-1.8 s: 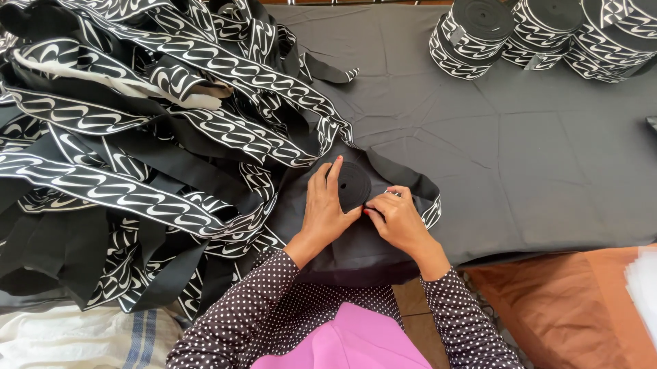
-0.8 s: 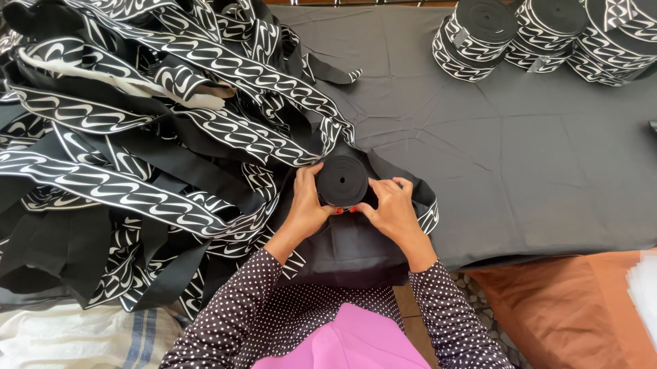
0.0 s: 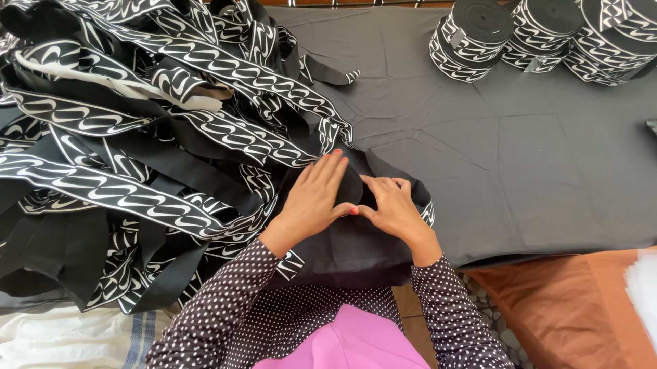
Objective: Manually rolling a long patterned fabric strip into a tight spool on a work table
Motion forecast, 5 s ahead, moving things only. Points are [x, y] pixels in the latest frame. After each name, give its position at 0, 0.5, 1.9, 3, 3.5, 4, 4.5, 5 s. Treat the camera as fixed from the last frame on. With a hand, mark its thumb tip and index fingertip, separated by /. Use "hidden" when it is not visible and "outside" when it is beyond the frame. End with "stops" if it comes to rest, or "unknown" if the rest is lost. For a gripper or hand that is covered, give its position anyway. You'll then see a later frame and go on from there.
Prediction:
black-and-white patterned fabric strip roll: [340, 186] [339, 186] [338, 187] [340, 193] [340, 200] [342, 202] [340, 197] [335, 198]
left hand: [358, 211]/[344, 160] [366, 217]/[352, 167] [343, 214]/[347, 163] [329, 225]/[336, 161] [340, 234]/[322, 178] [336, 239]/[363, 173] [351, 222]/[353, 176] [358, 207]/[332, 162]
right hand: [355, 209]/[363, 177] [358, 211]/[363, 181] [355, 208]/[363, 186] [349, 217]/[362, 184] [350, 228]/[363, 193] [346, 228]/[363, 191] [363, 215]/[367, 202] [352, 220]/[361, 198]

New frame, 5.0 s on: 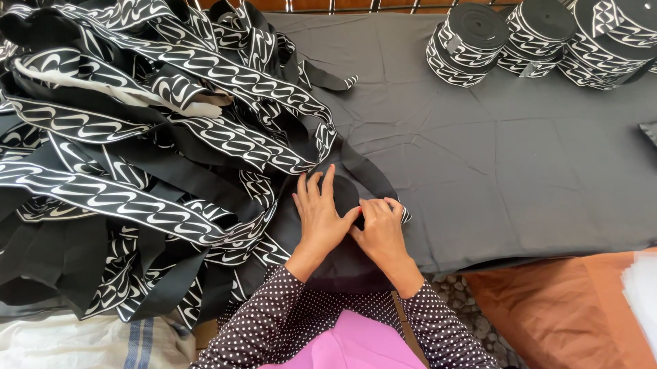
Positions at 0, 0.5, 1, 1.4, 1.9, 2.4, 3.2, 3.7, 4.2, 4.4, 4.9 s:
black-and-white patterned fabric strip roll: [335, 203] [334, 205] [333, 202] [333, 206] [335, 210] [331, 217] [342, 238] [348, 243] [353, 227] [357, 221] [351, 220]
left hand: [358, 212]/[332, 167] [336, 237]/[328, 174] [334, 234]/[321, 176] [339, 239]/[319, 182] [339, 251]/[356, 191] [337, 246]/[348, 201] [326, 206]/[350, 231] [334, 224]/[360, 237] [337, 199]/[353, 218] [336, 198]/[342, 192] [345, 210]/[338, 189]
right hand: [351, 224]/[361, 202] [341, 230]/[361, 200] [344, 226]/[363, 207] [348, 226]/[362, 207] [354, 228]/[362, 204] [397, 190]/[406, 176] [416, 183]/[422, 171] [365, 284]/[384, 208] [348, 278]/[375, 191] [351, 256]/[375, 186] [338, 263]/[370, 185]

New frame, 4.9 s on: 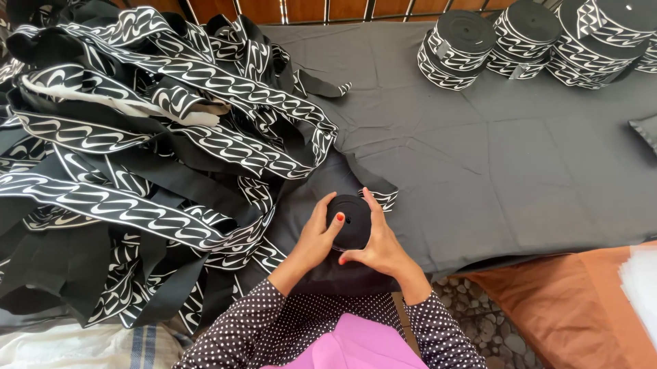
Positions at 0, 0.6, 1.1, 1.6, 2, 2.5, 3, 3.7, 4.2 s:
left hand: [341, 211]/[335, 191] [344, 208]/[346, 187] [335, 200]/[324, 196] [356, 250]/[331, 210] [345, 246]/[338, 198] [338, 242]/[317, 196] [356, 237]/[325, 193] [340, 237]/[340, 183] [367, 249]/[326, 204]
right hand: [335, 264]/[365, 187] [361, 211]/[353, 188] [358, 206]/[352, 186] [362, 200]/[351, 188] [363, 193]/[356, 186] [362, 194]/[356, 188] [366, 195]/[358, 183] stops

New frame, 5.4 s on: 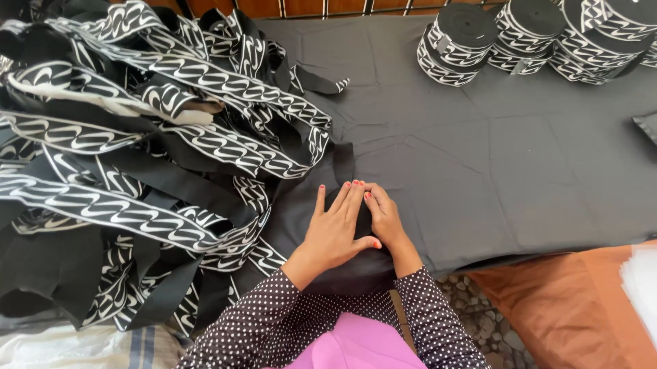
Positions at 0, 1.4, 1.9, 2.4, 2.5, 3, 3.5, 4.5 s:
black-and-white patterned fabric strip roll: [347, 213] [347, 215] [351, 210] [348, 207] [348, 206] [350, 205] stops
left hand: [382, 247]/[362, 187] [358, 246]/[323, 192] [359, 240]/[341, 181] [343, 239]/[337, 167] [343, 237]/[327, 171] [348, 230]/[323, 193] [336, 221]/[339, 179] [298, 87]/[302, 98]
right hand: [367, 192]/[356, 187] [360, 197]/[355, 184] [367, 198]/[360, 181] [361, 196]/[361, 179] [361, 196]/[361, 179] [362, 197]/[362, 179] [360, 195]/[366, 174] [354, 193]/[365, 173]

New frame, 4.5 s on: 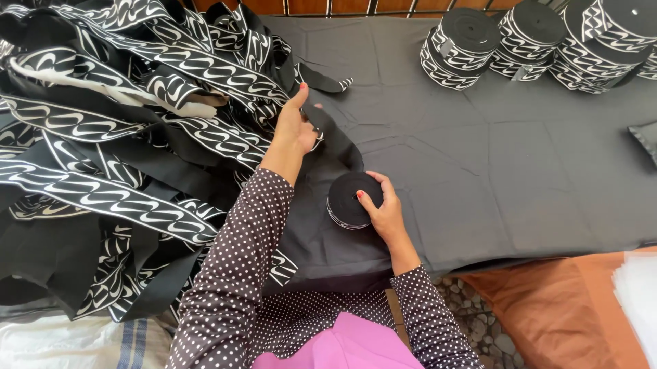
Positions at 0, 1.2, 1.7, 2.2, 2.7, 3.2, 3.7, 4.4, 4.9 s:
left hand: [306, 83]/[308, 95] [296, 240]/[275, 259] [361, 242]/[341, 196] [353, 232]/[330, 180] [354, 234]/[338, 178] [346, 234]/[328, 181] [360, 230]/[327, 188] [350, 232]/[329, 176] [354, 233]/[337, 195]
right hand: [357, 192]/[368, 172] [357, 194]/[366, 173] [358, 192]/[367, 173] [358, 191]/[367, 174] [362, 189]/[361, 173] [357, 185]/[351, 174] stops

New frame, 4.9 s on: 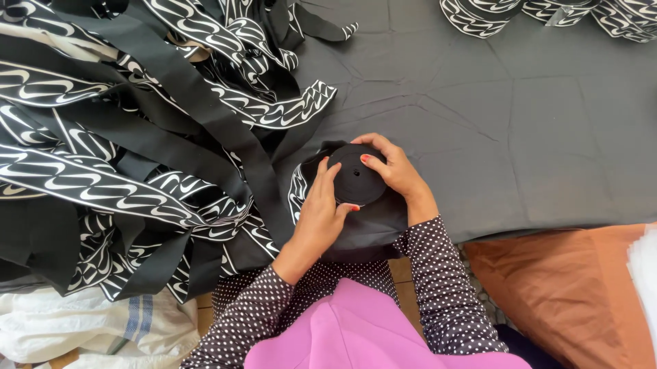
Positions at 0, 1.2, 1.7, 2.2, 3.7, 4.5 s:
left hand: [356, 204]/[337, 163] [303, 183]/[317, 170] [301, 193]/[320, 165] [295, 193]/[318, 167] [349, 204]/[324, 170] [345, 206]/[325, 173]
right hand: [360, 157]/[354, 139] [350, 166]/[344, 141] [351, 168]/[342, 145] [350, 163]/[327, 141] [326, 191]/[325, 151] [366, 212]/[343, 169]

